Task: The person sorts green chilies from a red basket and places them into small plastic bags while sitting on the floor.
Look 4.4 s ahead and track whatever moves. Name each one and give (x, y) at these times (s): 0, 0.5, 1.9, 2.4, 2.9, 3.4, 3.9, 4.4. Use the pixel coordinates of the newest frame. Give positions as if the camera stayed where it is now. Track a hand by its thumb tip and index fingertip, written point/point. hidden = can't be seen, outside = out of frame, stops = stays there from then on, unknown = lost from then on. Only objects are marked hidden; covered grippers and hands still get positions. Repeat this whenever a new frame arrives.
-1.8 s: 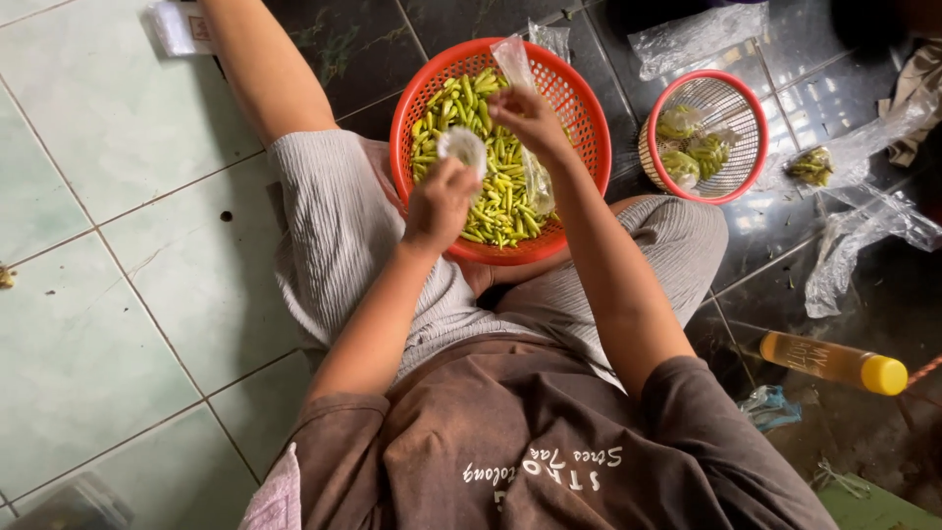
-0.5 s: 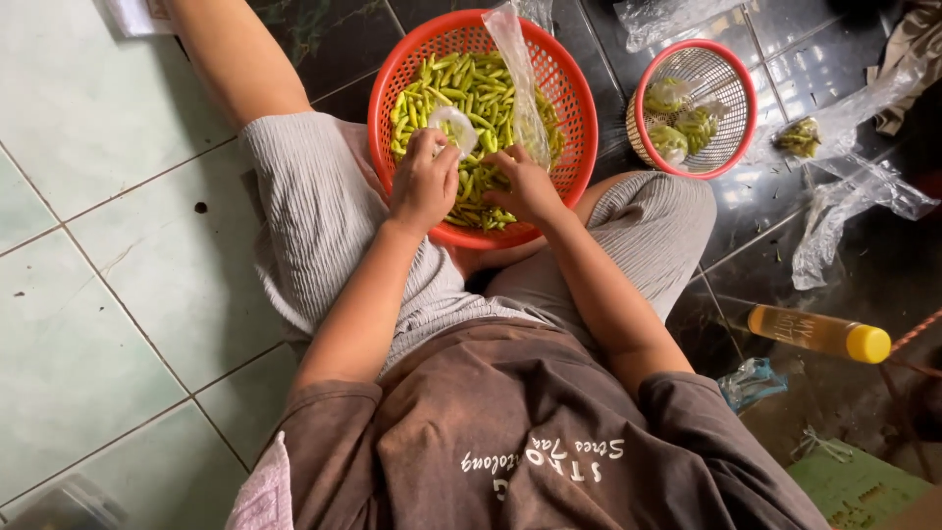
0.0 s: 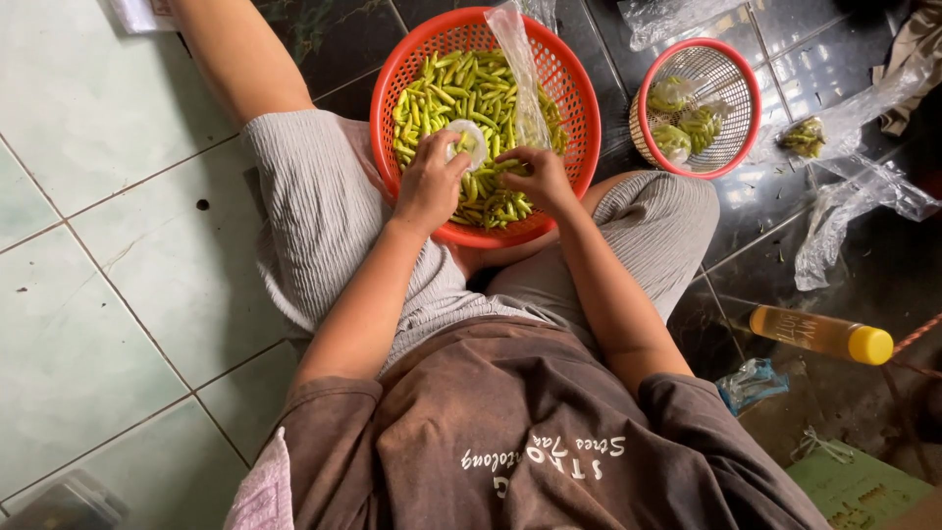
handful of green chilies: (511, 168) (497, 147) hidden hidden hidden hidden hidden hidden
handful of green chilies: hidden hidden hidden (506, 168) (508, 138) (480, 148) (491, 143) (477, 152)
left hand: (464, 165)/(462, 164) (470, 178)/(475, 176) (461, 155)/(458, 156) (468, 157)/(467, 159) (476, 166)/(475, 165) stops
right hand: (502, 181)/(499, 161) (495, 167)/(490, 139) (474, 202)/(472, 168) (503, 175)/(495, 155) (501, 148)/(506, 122) (481, 156)/(480, 141) (488, 154)/(489, 123) (488, 154)/(477, 143)

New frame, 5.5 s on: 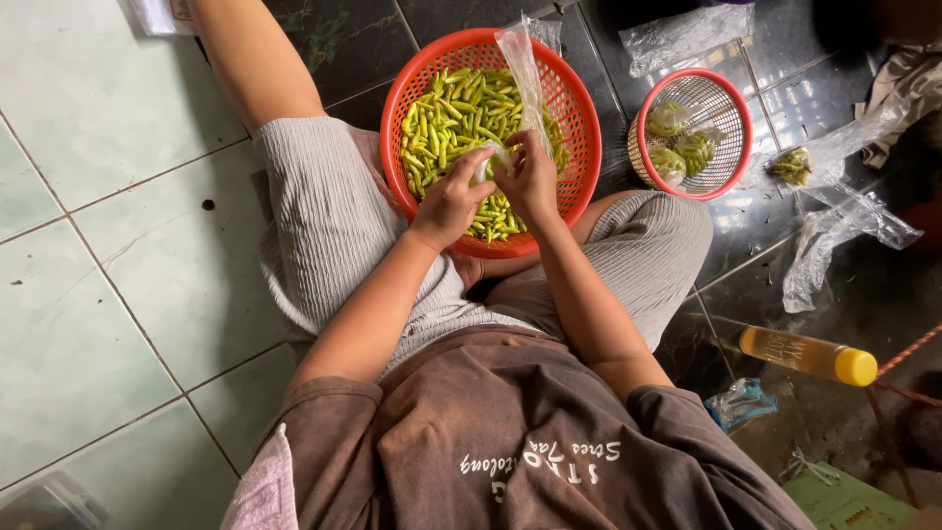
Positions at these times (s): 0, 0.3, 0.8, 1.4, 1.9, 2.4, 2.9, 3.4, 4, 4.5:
small clear plastic bag: (489, 162) (449, 130) (469, 146) (461, 141) (475, 151) (484, 155) (482, 150) (481, 144) stops
left hand: (484, 185)/(490, 185) (458, 149)/(456, 153) (470, 164)/(472, 168) (469, 161)/(468, 165) (476, 170)/(477, 175) (483, 179)/(487, 181) (485, 177)/(488, 178) (478, 165)/(479, 167) (484, 172)/(477, 161) (475, 164)/(472, 164)
right hand: (491, 169)/(506, 142) (491, 164)/(500, 149) (496, 166)/(510, 153) (481, 172)/(484, 148) (509, 173)/(516, 161) (488, 177)/(506, 152) (487, 167)/(497, 159) (504, 167)/(489, 151) (475, 215)/(484, 181) (501, 196)/(495, 178)

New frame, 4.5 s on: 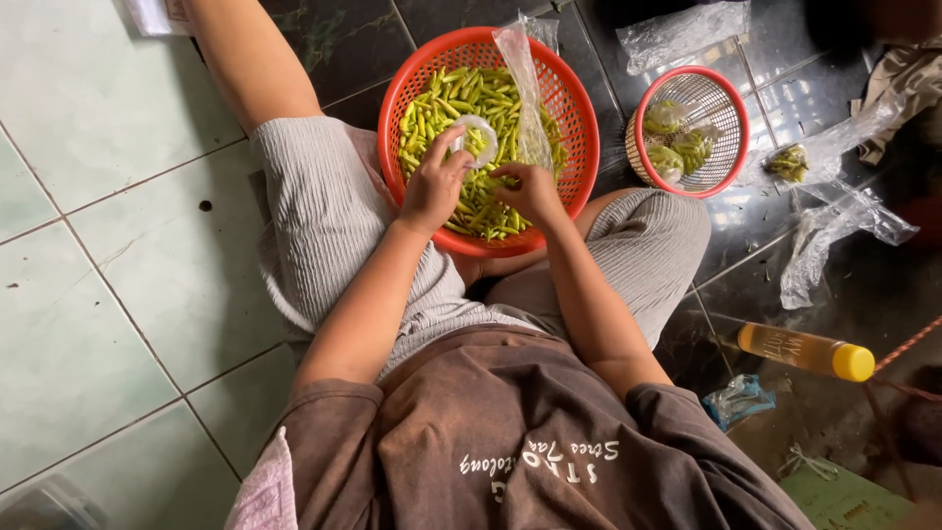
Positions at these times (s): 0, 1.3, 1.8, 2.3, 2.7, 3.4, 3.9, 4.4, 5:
small clear plastic bag: (473, 141) (473, 150) (478, 151) (477, 150) (478, 149) (494, 149) (493, 142) (466, 143) (460, 137)
handful of green chilies: (502, 181) (489, 141) (505, 134) (493, 152) (486, 151) hidden hidden hidden hidden
left hand: (472, 162)/(469, 162) (480, 169)/(481, 168) (478, 170)/(479, 170) (480, 175)/(484, 172) (475, 168)/(479, 168) (478, 149)/(479, 147) (468, 144)/(478, 145) (453, 146)/(459, 147) (449, 144)/(456, 142)
right hand: (498, 194)/(492, 176) (488, 152)/(500, 136) (506, 145)/(517, 132) (495, 166)/(488, 140) (499, 156)/(482, 134) (499, 166)/(509, 156) (512, 147)/(519, 130) (444, 211)/(446, 193) (450, 218)/(446, 202)

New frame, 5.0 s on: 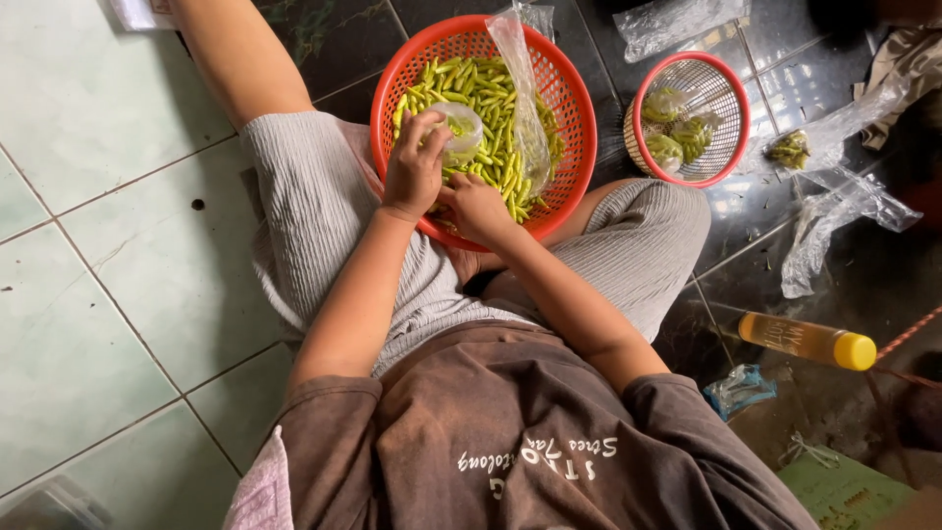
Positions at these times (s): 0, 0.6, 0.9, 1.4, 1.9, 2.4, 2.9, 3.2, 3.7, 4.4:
small clear plastic bag: (455, 132) (472, 138) (478, 143) (483, 152) (484, 154) (459, 123) (460, 131) (459, 130) (488, 148) (488, 153)
handful of green chilies: hidden (514, 156) (533, 142) (500, 141) (492, 148) hidden hidden hidden hidden hidden
handful of green chilies: hidden hidden hidden hidden hidden hidden hidden (503, 194) (545, 157) (501, 153)
left hand: (443, 139)/(450, 137) (462, 149)/(466, 147) (466, 157)/(471, 154) (477, 168)/(482, 165) (476, 170)/(483, 168) (448, 153)/(457, 142) (447, 155)/(457, 145) (445, 157)/(455, 146) (477, 163)/(484, 160) (482, 170)/(488, 170)
right hand: (447, 215)/(442, 198) (510, 165)/(507, 153) (532, 139)/(527, 127) (496, 155)/(492, 126) (500, 158)/(488, 134) (496, 213)/(483, 185) (481, 222)/(471, 202) (501, 212)/(493, 192) (537, 175)/(535, 144) (507, 166)/(502, 138)

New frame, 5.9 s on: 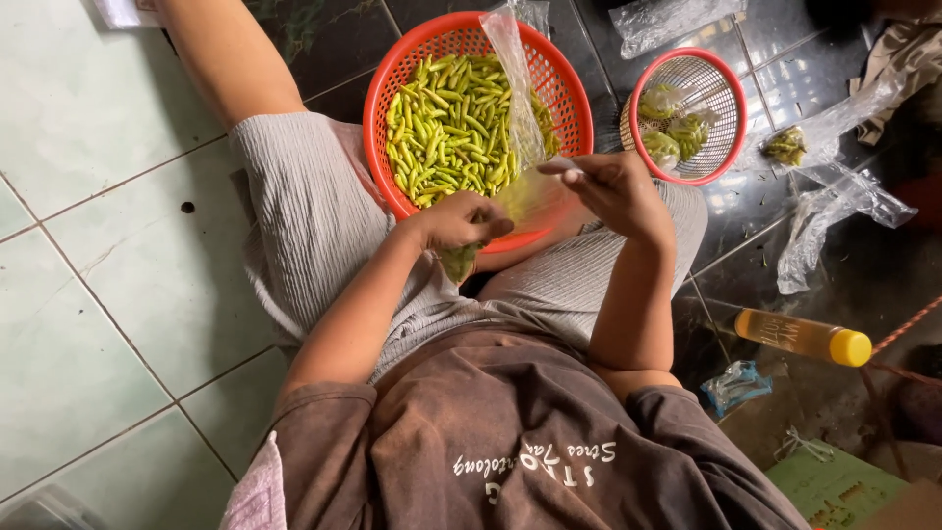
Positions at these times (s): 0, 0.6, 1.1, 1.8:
small clear plastic bag: (503, 215) (504, 183) (512, 171) (514, 161)
left hand: (506, 229)/(500, 241) (494, 195)/(474, 187) (483, 181)/(471, 180) (497, 193)/(481, 199)
right hand: (567, 173)/(554, 176) (594, 149)/(609, 137) (644, 122)/(653, 129) (535, 169)/(532, 164)

